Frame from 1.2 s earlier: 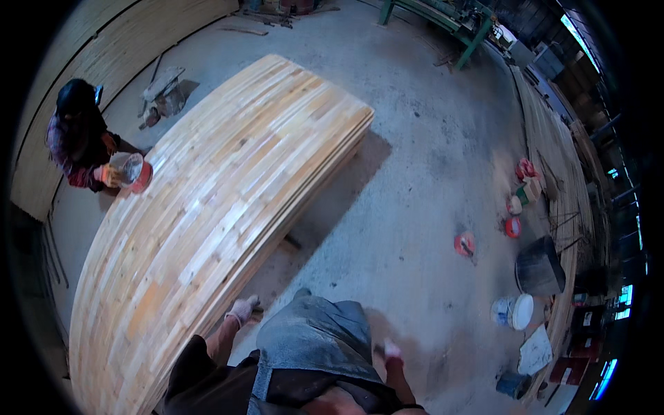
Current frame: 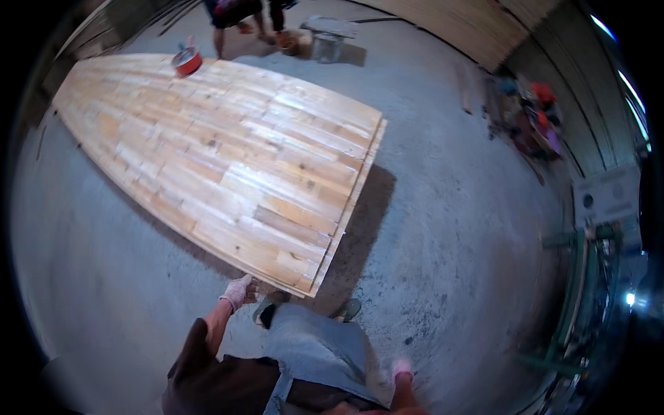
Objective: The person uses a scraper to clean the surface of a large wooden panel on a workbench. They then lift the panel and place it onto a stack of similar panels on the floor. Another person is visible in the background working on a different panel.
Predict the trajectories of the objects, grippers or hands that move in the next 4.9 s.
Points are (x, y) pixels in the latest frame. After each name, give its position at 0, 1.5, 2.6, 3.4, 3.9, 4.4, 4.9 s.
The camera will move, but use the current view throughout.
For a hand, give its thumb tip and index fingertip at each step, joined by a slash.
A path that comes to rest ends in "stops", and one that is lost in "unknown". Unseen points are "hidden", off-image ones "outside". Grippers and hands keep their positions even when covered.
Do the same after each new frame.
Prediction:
large light wooden panel: (223, 150) (223, 150) (223, 150) (225, 117) (223, 143) (218, 136) (210, 138)
small dark hand scraper: (252, 292) (399, 316) (414, 176) hidden hidden hidden hidden
left hand: (249, 282)/(253, 289) (385, 310)/(393, 313) (404, 169)/(406, 176) (315, 272)/(316, 287) (279, 298)/(289, 306) (276, 303)/(286, 310) (280, 299)/(293, 300)
right hand: (391, 358)/(388, 357) (372, 114)/(379, 118) (428, 112)/(430, 116) (371, 132)/(370, 122) (364, 125)/(372, 121) (360, 125)/(371, 130) (364, 123)/(372, 124)

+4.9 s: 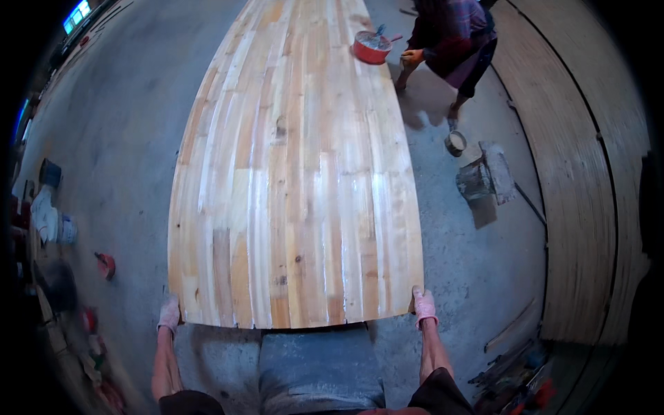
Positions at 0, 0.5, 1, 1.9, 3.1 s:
large light wooden panel: (298, 124) (302, 150) (300, 186) (278, 120) (278, 120)
small dark hand scraper: hidden hidden hidden (250, 374) (436, 147)
left hand: (175, 294)/(184, 306) (188, 300)/(194, 310) (175, 295)/(180, 310) (247, 352)/(253, 363) (428, 141)/(435, 147)
right hand: (417, 287)/(422, 294) (421, 292)/(420, 297) (413, 287)/(415, 297) (444, 315)/(442, 311) (459, 35)/(451, 29)

